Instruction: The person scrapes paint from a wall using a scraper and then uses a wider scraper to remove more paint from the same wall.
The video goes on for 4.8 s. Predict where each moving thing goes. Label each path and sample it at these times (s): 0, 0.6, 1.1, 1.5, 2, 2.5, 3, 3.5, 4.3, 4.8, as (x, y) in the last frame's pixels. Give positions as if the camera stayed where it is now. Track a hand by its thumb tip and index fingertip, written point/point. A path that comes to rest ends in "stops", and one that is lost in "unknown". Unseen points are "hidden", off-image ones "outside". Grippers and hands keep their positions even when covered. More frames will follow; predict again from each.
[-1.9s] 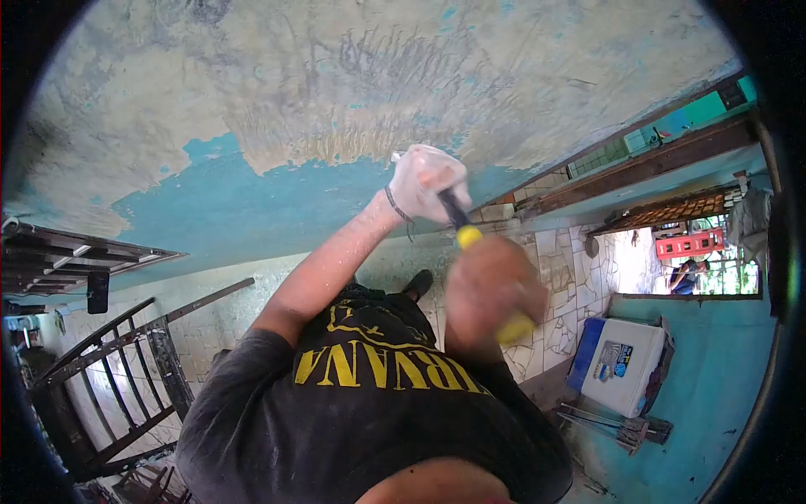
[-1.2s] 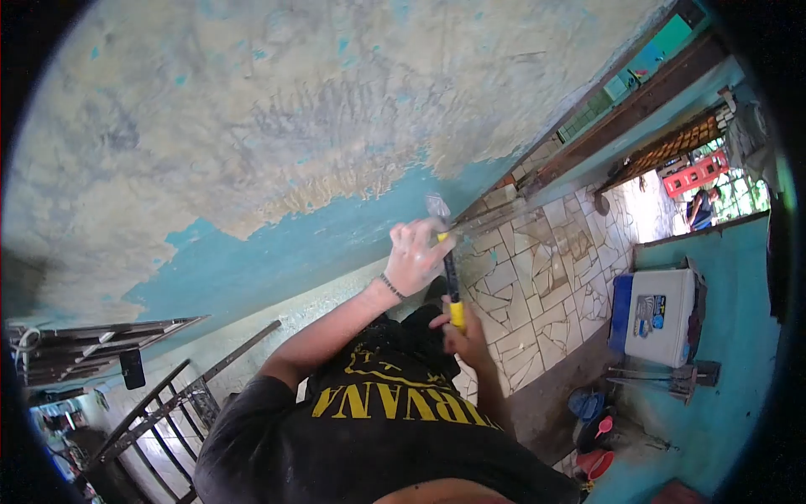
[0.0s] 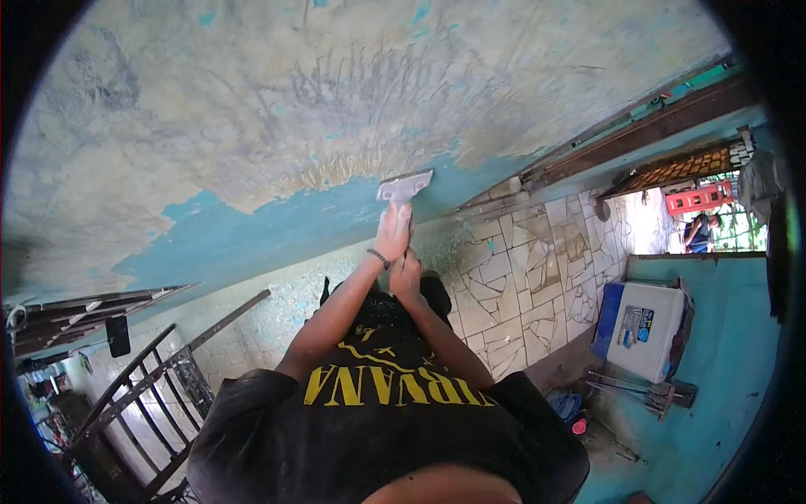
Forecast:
paint scraper with yellow and black handle: (405, 231) (416, 218) (418, 225) (425, 220) (421, 229) (437, 216) (441, 220) (438, 218) (447, 224) (445, 222)
left hand: (410, 213)/(410, 210) (416, 192)/(412, 205) (418, 195)/(417, 211) (427, 177)/(429, 194) (419, 197)/(423, 215) (445, 183)/(441, 201) (443, 179)/(450, 199) (438, 177)/(446, 195) (443, 173)/(455, 196) (445, 175)/(453, 193)
right hand: (398, 249)/(396, 247) (406, 242)/(403, 241) (408, 247)/(408, 245) (416, 260)/(411, 264) (417, 271)/(415, 275) (425, 264)/(435, 244) (434, 269)/(446, 248) (431, 272)/(441, 249) (440, 282)/(454, 257) (435, 276)/(451, 250)

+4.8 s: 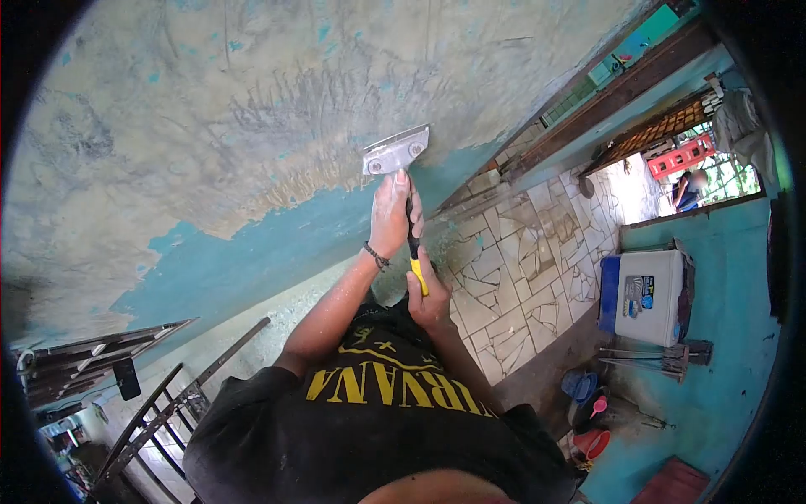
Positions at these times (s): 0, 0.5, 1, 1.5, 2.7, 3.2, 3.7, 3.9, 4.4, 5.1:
paint scraper with yellow and black handle: (409, 219) (410, 219) (422, 211) (425, 226) (433, 217) (431, 211) (436, 218) (434, 214) (433, 217) (442, 211)
left hand: (399, 173)/(412, 190) (399, 168)/(412, 195) (418, 158)/(425, 185) (421, 180)/(426, 204) (425, 173)/(434, 191) (430, 172)/(430, 187) (428, 169)/(437, 190) (428, 169)/(436, 190) (429, 170)/(434, 193) (437, 165)/(447, 184)
right hand: (411, 273)/(422, 246) (410, 278)/(421, 250) (418, 267)/(430, 237) (425, 275)/(432, 251) (431, 261)/(439, 236) (427, 251)/(437, 228) (434, 261)/(443, 237) (431, 260)/(438, 239) (428, 260)/(438, 237) (439, 259)/(448, 234)

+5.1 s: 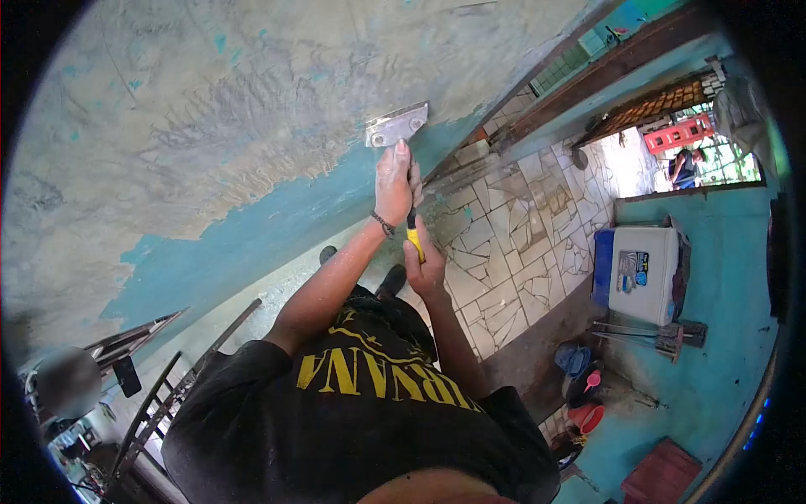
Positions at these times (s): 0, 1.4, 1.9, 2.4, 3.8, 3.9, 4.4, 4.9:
paint scraper with yellow and black handle: (411, 194) (407, 181) (407, 183) (392, 205) (396, 170) (394, 171) (394, 176) (388, 202)
left hand: (401, 146)/(414, 166) (411, 159)/(409, 130) (412, 149)/(407, 154) (384, 170)/(389, 185) (397, 130)/(395, 151) (404, 140)/(396, 144) (403, 148)/(402, 118) (383, 165)/(387, 181)
right hand: (410, 244)/(419, 218) (398, 227)/(408, 204) (400, 228)/(411, 204) (394, 248)/(401, 226) (383, 216)/(397, 191) (383, 217)/(396, 192) (384, 223)/(398, 194) (383, 245)/(393, 223)

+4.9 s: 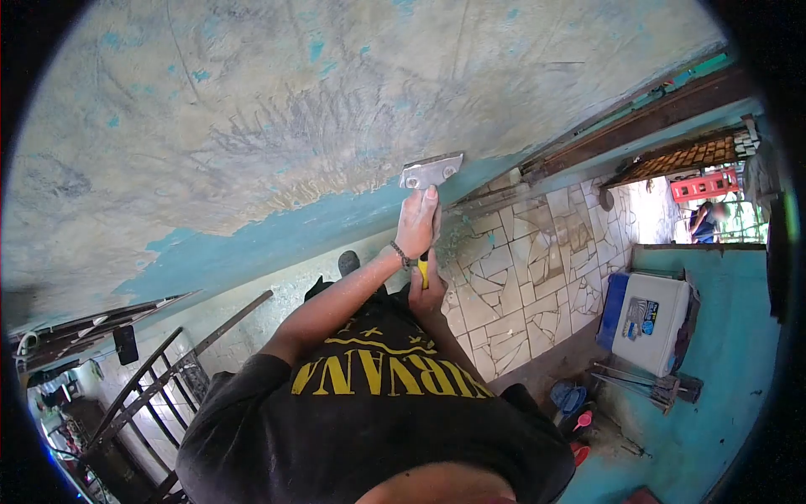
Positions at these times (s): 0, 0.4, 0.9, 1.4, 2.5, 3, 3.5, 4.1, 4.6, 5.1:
paint scraper with yellow and black handle: (428, 229) (465, 185) (437, 223) (436, 226) (442, 230) (451, 214) (446, 226) (443, 228) (447, 214) (452, 209)
left hand: (432, 194)/(432, 208) (484, 155)/(494, 125) (449, 192)/(446, 192) (444, 187)/(440, 193) (445, 180)/(450, 202) (466, 170)/(459, 187) (457, 182)/(453, 199) (454, 184)/(451, 199) (460, 169)/(456, 190) (465, 176)/(471, 168)
right hand: (415, 270)/(429, 249) (436, 232)/(459, 203) (423, 265)/(439, 241) (424, 269)/(441, 244) (429, 274)/(444, 251) (431, 258)/(448, 232) (431, 273)/(448, 248) (430, 268)/(445, 245) (426, 260)/(445, 236) (429, 255)/(449, 229)

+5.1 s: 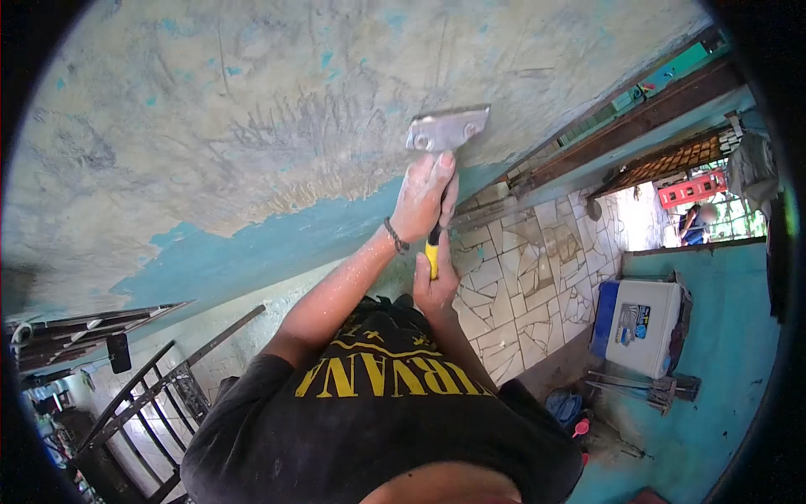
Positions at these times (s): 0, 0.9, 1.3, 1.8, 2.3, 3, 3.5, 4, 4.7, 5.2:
paint scraper with yellow and black handle: (440, 210) (422, 241) (422, 237) (423, 236) (420, 229) (421, 228) (419, 233) (425, 242) (469, 260) (496, 235)
left hand: (451, 178)/(456, 171) (417, 204)/(424, 223) (420, 199)/(425, 218) (420, 194)/(426, 217) (419, 192)/(421, 210) (419, 193)/(423, 213) (414, 193)/(422, 220) (427, 211)/(423, 214) (429, 231)/(438, 235) (464, 230)/(460, 243)
right hand: (419, 255)/(437, 231) (421, 279)/(429, 259) (420, 276)/(430, 255) (418, 277)/(429, 256) (412, 266)/(425, 248) (414, 268)/(427, 247) (415, 271)/(427, 249) (427, 286)/(438, 265) (520, 295)/(529, 290) (581, 261)/(565, 267)

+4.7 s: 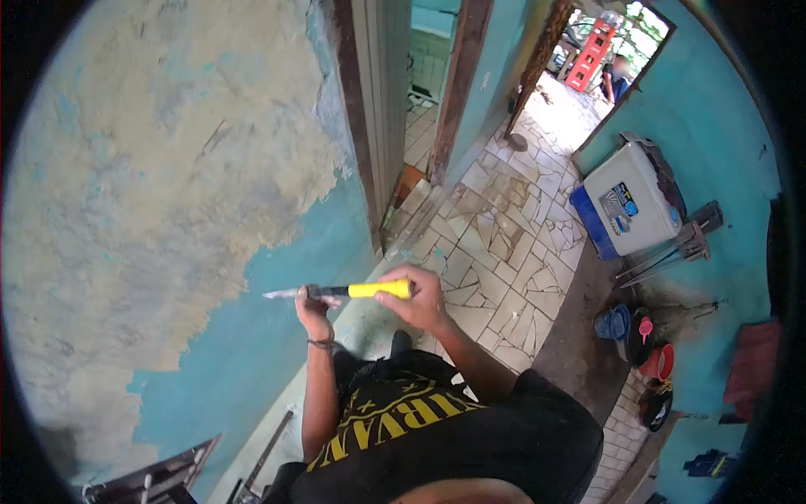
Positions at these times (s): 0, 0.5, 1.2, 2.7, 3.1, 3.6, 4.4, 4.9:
paint scraper with yellow and black handle: (332, 291) (301, 267) (279, 236) (294, 231) (284, 241) (283, 252) (286, 248) (289, 241)
left hand: (300, 287)/(315, 284) (303, 273)/(318, 282) (291, 209)/(284, 208) (298, 214)/(294, 214) (290, 222)/(283, 217) (295, 230)/(286, 224) (298, 226)/(286, 217) (306, 237)/(298, 220)
right hand: (380, 294)/(387, 283) (328, 244)/(332, 257) (291, 234)/(302, 239) (318, 231)/(327, 249) (300, 261)/(311, 265) (290, 275)/(304, 279) (303, 286)/(314, 292) (294, 286)/(317, 274)

